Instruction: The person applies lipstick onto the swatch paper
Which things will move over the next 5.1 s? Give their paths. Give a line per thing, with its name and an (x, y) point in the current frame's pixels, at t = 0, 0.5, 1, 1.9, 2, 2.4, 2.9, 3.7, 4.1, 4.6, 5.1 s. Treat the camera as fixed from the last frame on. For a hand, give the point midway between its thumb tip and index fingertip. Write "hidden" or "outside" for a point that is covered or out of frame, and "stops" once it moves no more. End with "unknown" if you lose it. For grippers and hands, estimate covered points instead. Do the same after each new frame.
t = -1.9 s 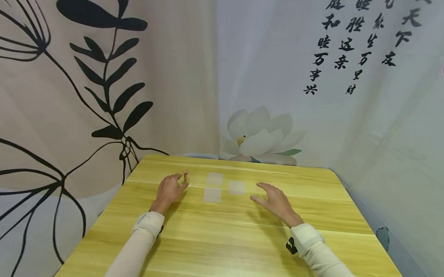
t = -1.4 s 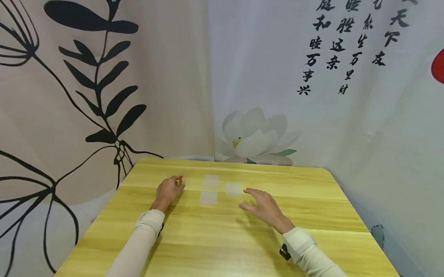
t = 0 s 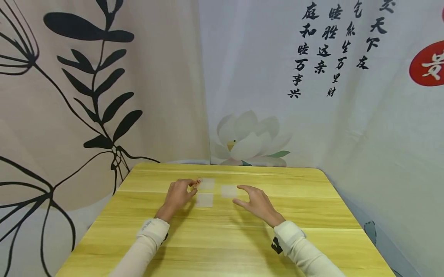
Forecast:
rose-gold lipstick tube: (194, 185) (202, 188) (207, 190) (218, 192) (219, 192) (221, 192) (222, 192) stops
clear lipstick cap: (198, 182) (206, 184) (213, 188) (224, 190) (225, 190) (227, 190) (229, 190) stops
left hand: (193, 187) (201, 190) (206, 191) (216, 193) (217, 193) (219, 193) stops
right hand: (231, 193) (229, 192) (225, 191) stops

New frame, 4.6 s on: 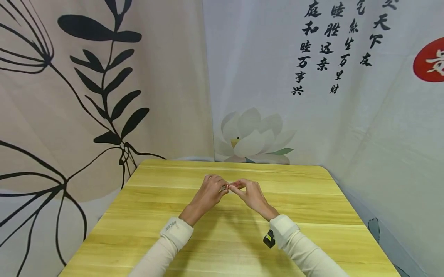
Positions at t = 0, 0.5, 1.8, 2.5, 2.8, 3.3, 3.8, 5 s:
rose-gold lipstick tube: (227, 186) (227, 186) (225, 187) (227, 189) (226, 188) (223, 188) (218, 188) (213, 189)
clear lipstick cap: (234, 185) (233, 184) (233, 186) (235, 187) (236, 185) (245, 182) (261, 183) (275, 194)
left hand: (224, 189) (224, 188) (223, 189) (223, 190) (223, 190) (219, 190) (214, 192) (210, 193)
right hand: (227, 186) (226, 186) (227, 188) (228, 188) (229, 187) (238, 181) (255, 179) (267, 194)

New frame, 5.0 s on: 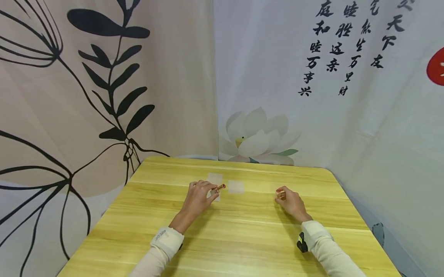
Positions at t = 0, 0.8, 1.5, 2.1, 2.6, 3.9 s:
rose-gold lipstick tube: (218, 189) (221, 185) stops
left hand: (214, 192) (219, 189) (222, 184) (222, 186) stops
right hand: (271, 195) (259, 183) (221, 180) (221, 182) stops

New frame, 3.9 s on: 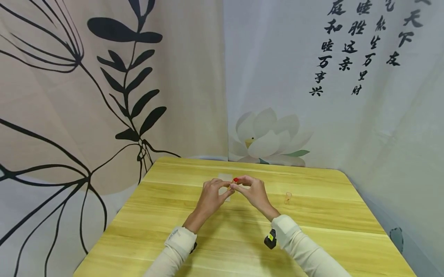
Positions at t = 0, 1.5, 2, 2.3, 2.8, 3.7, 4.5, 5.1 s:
rose-gold lipstick tube: (233, 183) (219, 176) (217, 174) (218, 174) (220, 173) (221, 173) (221, 175) (221, 177)
left hand: (229, 188) (215, 178) (214, 174) (215, 174) (216, 172) (217, 172) (216, 175) (216, 177)

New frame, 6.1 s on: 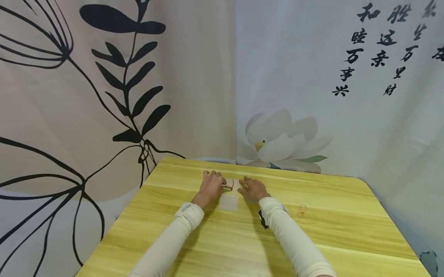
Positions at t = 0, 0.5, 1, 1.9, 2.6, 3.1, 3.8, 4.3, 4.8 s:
rose-gold lipstick tube: (226, 187) (226, 187) (223, 183) (234, 182) (246, 187) (250, 189) (250, 189) (251, 191) (251, 193)
left hand: (221, 187) (220, 186) (218, 182) (230, 182) (241, 186) (244, 188) (245, 189) (246, 190) (245, 192)
right hand: (235, 185) (235, 185) (235, 185) (255, 191) (257, 196) stops

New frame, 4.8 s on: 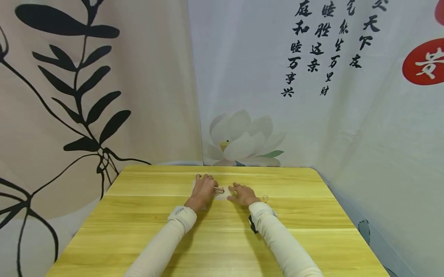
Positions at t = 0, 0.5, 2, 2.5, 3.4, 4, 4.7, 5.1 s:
rose-gold lipstick tube: (219, 189) (218, 193) (210, 185) (197, 189) (190, 194) stops
left hand: (212, 189) (213, 193) (205, 186) (192, 188) (184, 194) stops
right hand: (224, 192) (224, 192) (224, 192) (223, 190) (197, 207) stops

